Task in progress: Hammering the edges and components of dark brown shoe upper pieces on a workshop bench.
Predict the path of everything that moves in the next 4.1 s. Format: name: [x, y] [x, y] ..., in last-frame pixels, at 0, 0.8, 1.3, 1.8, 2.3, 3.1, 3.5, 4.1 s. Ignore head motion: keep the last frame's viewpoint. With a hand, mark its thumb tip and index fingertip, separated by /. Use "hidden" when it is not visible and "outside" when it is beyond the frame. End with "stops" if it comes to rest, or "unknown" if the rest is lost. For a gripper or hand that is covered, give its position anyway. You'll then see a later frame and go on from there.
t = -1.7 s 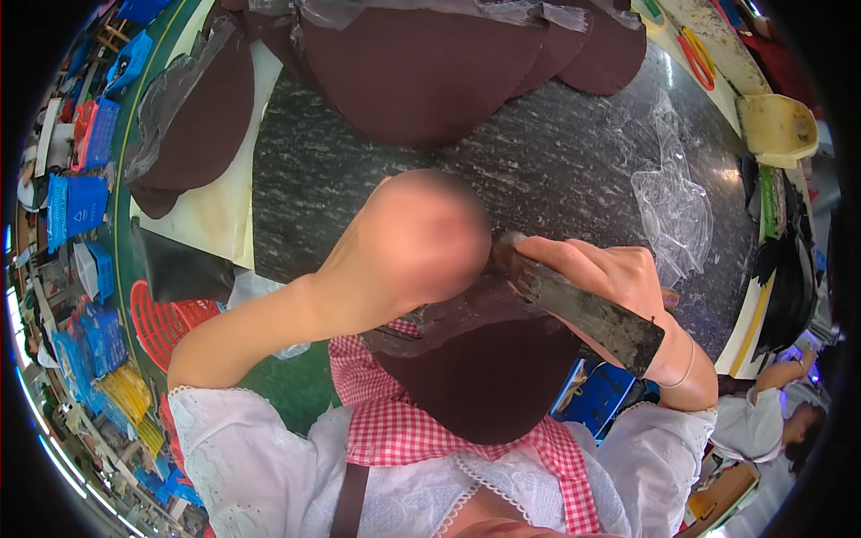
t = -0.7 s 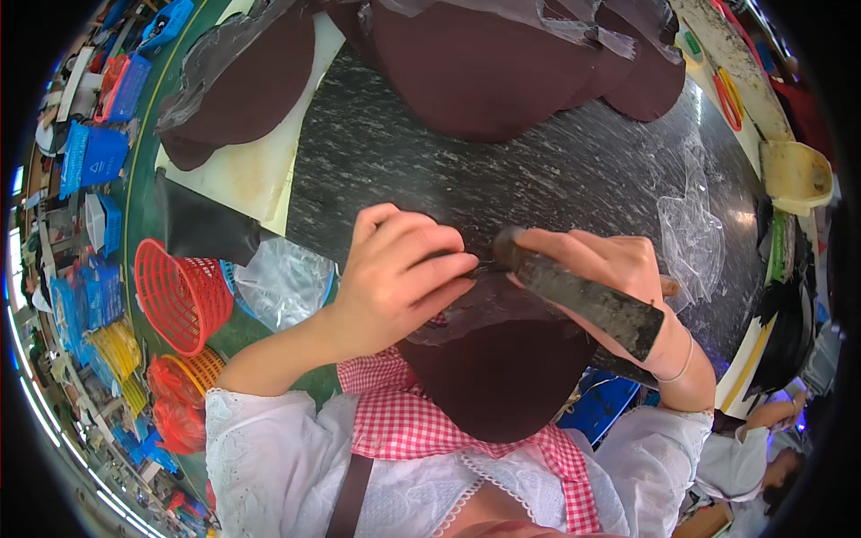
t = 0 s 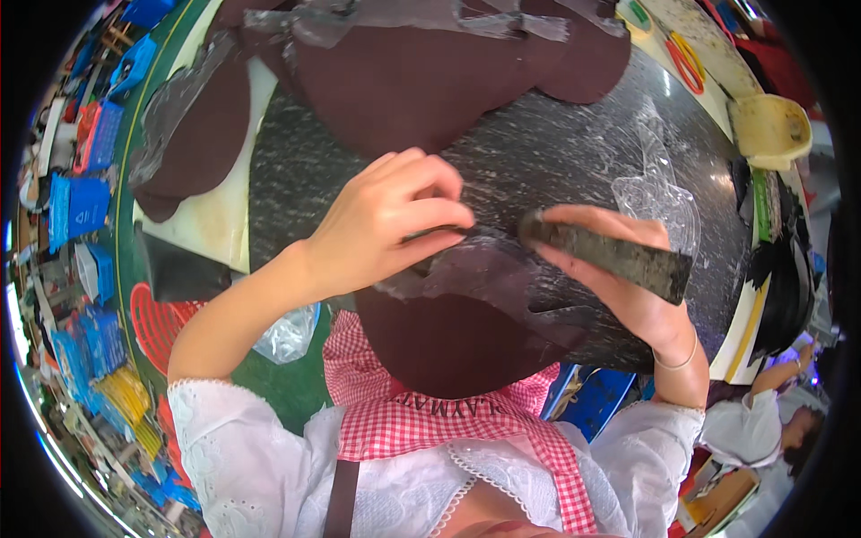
metal hammer with wooden handle: [605, 256] [573, 238] [552, 261] [565, 253] [520, 259] [637, 275] [543, 10] outside
dark brown shoe upper piece: [464, 320] [462, 325] [472, 328] [475, 328] [466, 334] [432, 283] [192, 155] [192, 155]
left hand: [450, 238]/[471, 215] [439, 258]/[450, 238] [446, 268]/[460, 234] [431, 284]/[445, 256] [432, 314]/[455, 286] [373, 253]/[373, 214] [417, 3]/outside [437, 11]/[439, 11]
right hand: [549, 260]/[548, 220] [521, 259]/[504, 213] [512, 263]/[496, 228] [508, 261]/[493, 213] [500, 259]/[502, 234] [597, 265]/[605, 224] [504, 5]/outside outside

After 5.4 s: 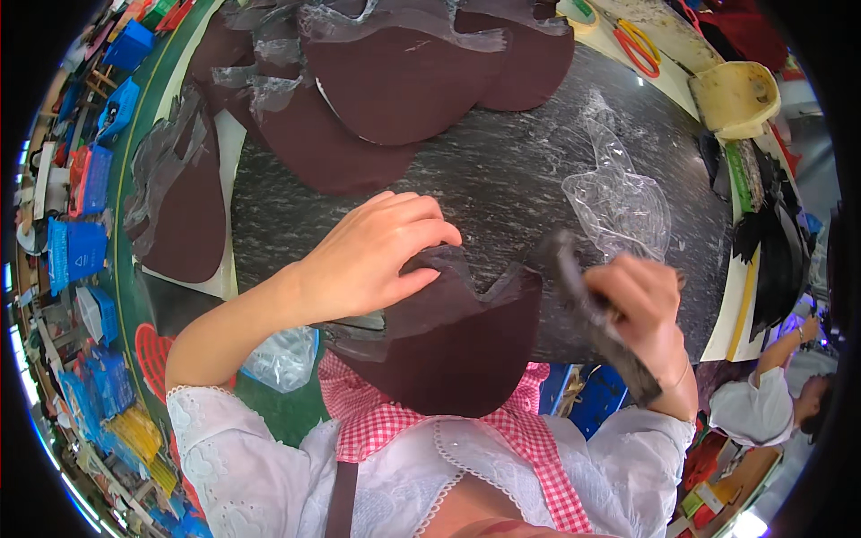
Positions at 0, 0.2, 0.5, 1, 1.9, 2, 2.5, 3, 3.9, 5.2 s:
metal hammer with wooden handle: [601, 320] [585, 329] [617, 294] [537, 296] [526, 272] [531, 266] [512, 271] [486, 287] [550, 273] [537, 244]
dark brown shoe upper piece: [444, 339] [436, 340] [443, 340] [433, 335] [435, 340] [440, 339] [440, 345] [440, 346] [441, 331] [458, 328]
left hand: [423, 273]/[452, 239] [427, 279]/[453, 250] [419, 277]/[445, 258] [422, 278]/[444, 258] [420, 280]/[436, 262] [418, 282]/[432, 268] [409, 291]/[424, 271] [398, 300]/[408, 286] [426, 253]/[437, 227] [433, 282]/[436, 252]
right hand: [591, 302]/[583, 271] [557, 322]/[551, 281] [556, 288]/[564, 253] [497, 302]/[485, 253] [487, 281]/[473, 229] [485, 283]/[467, 231] [473, 281]/[451, 234] [456, 277]/[425, 240] [509, 286]/[492, 236] [497, 265]/[477, 220]

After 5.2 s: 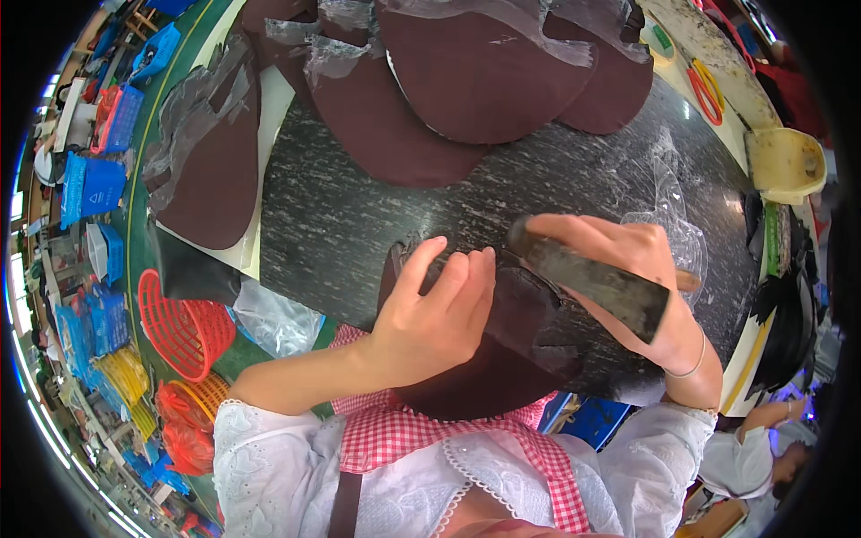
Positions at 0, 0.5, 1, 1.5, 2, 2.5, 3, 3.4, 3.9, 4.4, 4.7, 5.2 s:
metal hammer with wooden handle: [589, 278] [569, 287] [639, 263] [601, 72] [585, 10] [580, 17] [556, 27] [555, 42] [552, 353] [569, 369] [573, 342] [576, 330]
dark brown shoe upper piece: [487, 343] [482, 356] [203, 146] stops
dark brown shoe upper piece: [482, 70] [482, 70] [482, 70] [482, 70] [482, 70] [519, 134] [535, 245] [517, 426] [442, 354] [446, 351] stops
dark brown shoe upper piece: [615, 87] [615, 87] [615, 87] hidden hidden hidden [566, 88] [559, 99] [599, 89] stops
left hand: [470, 291]/[481, 262] [469, 326]/[495, 300] [367, 331]/[391, 284] [479, 11]/outside [444, 94]/[492, 53] [535, 77]/[535, 66] [487, 203]/[500, 189] [485, 382]/[515, 369] [453, 273]/[484, 258] [443, 284]/[485, 275] [441, 284]/[481, 273] [458, 282]/[481, 271]
right hand: [544, 291]/[535, 241] [532, 293]/[518, 259] [593, 242]/[600, 208] [577, 60]/[583, 34] [567, 17]/[583, 15] [558, 27]/[576, 25] [535, 38]/[556, 35] [538, 44]/[561, 37] [527, 348]/[523, 310] [536, 365]/[537, 305] [539, 344]/[539, 282] [532, 338]/[529, 277]

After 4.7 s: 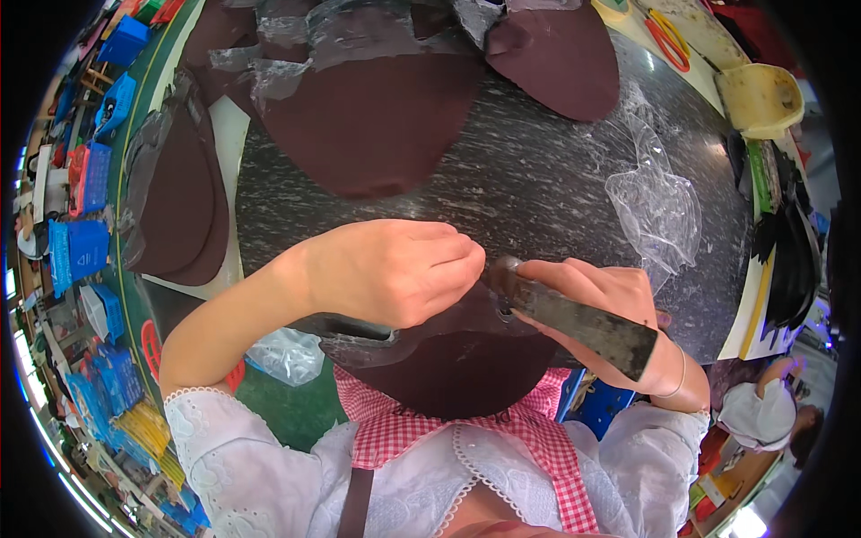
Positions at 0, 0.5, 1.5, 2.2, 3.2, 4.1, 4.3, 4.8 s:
metal hammer with wooden handle: [576, 319] [577, 306] [549, 307] [524, 297] [581, 265] [550, 259] [540, 252] [539, 260]
left hand: [431, 284]/[469, 265] [447, 278]/[469, 263] [422, 288]/[444, 266] [404, 299]/[413, 276] [429, 267]/[446, 244] [426, 285]/[434, 271] [426, 296]/[434, 276] [424, 292]/[426, 260]
right hand: [541, 326]/[529, 264] [533, 321]/[518, 260] [520, 305]/[496, 249] [484, 300]/[468, 262] [527, 278]/[518, 233] [500, 277]/[484, 226] [495, 265]/[485, 228] [492, 290]/[475, 239]

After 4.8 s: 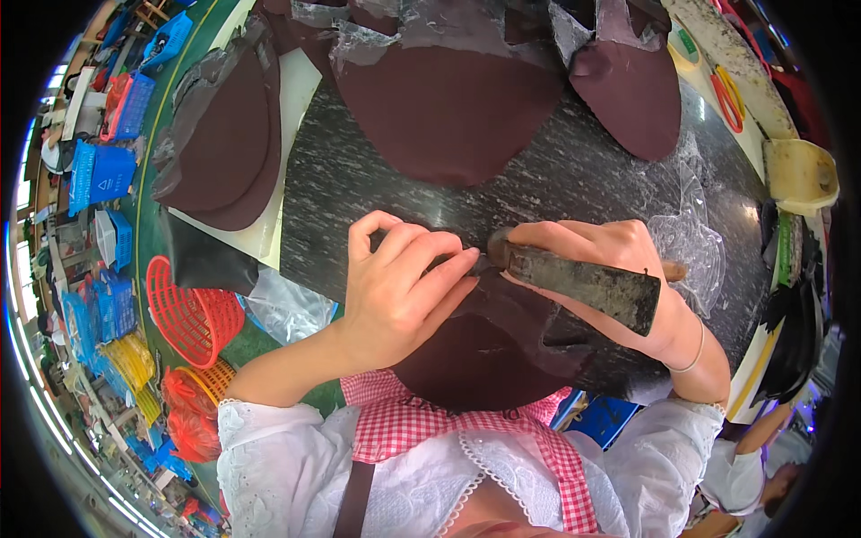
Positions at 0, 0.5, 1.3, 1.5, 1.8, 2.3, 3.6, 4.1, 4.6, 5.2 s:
metal hammer with wooden handle: [579, 280] [562, 284] [670, 117] [660, 112] [666, 111] [665, 118] [612, 385] [541, 356] [566, 349] [597, 310]
dark brown shoe upper piece: [484, 343] [493, 346] [220, 121] stops
dark brown shoe upper piece: [630, 89] [630, 89] [630, 89] [624, 77] [617, 70] [610, 62] [570, 447] [451, 362] [451, 350] [458, 348]
left hand: [458, 286]/[470, 255] [447, 303]/[466, 275] [530, 87]/[590, 69] [541, 58]/[587, 61] [479, 28]/[484, 25] [501, 43]/[523, 22] [560, 387]/[593, 337] [433, 287]/[435, 268] [463, 270]/[485, 257] [451, 280]/[481, 268]
right hand: [529, 298]/[524, 246] [534, 292]/[520, 236] [631, 117]/[647, 128] [622, 114]/[634, 114] [626, 116]/[638, 113] [624, 116]/[640, 118] [632, 370]/[661, 331] [530, 351]/[513, 312] [545, 344]/[534, 295] [540, 321]/[536, 261]

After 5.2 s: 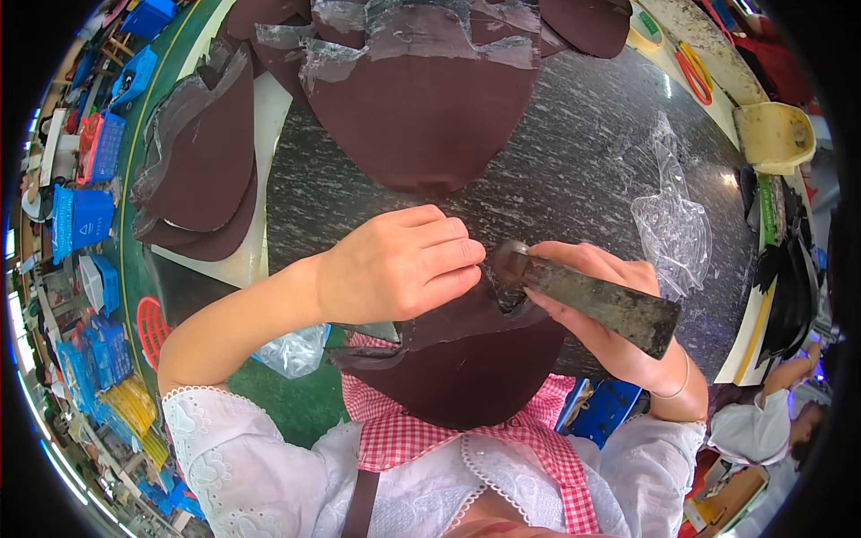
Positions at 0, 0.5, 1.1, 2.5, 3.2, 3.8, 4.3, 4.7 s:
metal hammer with wooden handle: [592, 296] [577, 299] [557, 294] [550, 295] [498, 312] [590, 285] [557, 272] [564, 270]
dark brown shoe upper piece: [460, 352] [462, 350] [461, 354] [456, 357] [463, 362] [474, 336] [484, 344] [482, 341]
left hand: [444, 286]/[472, 270] [437, 280]/[456, 273] [434, 291]/[452, 267] [424, 296]/[432, 276] [402, 316]/[409, 300] [451, 258]/[469, 235] [442, 283]/[455, 266] [458, 288]/[467, 251]
right hand: [538, 315]/[526, 256] [533, 311]/[518, 249] [523, 287]/[504, 244] [512, 304]/[483, 251] [473, 300]/[444, 261] [549, 293]/[534, 251] [527, 272]/[512, 225] [524, 286]/[506, 235]

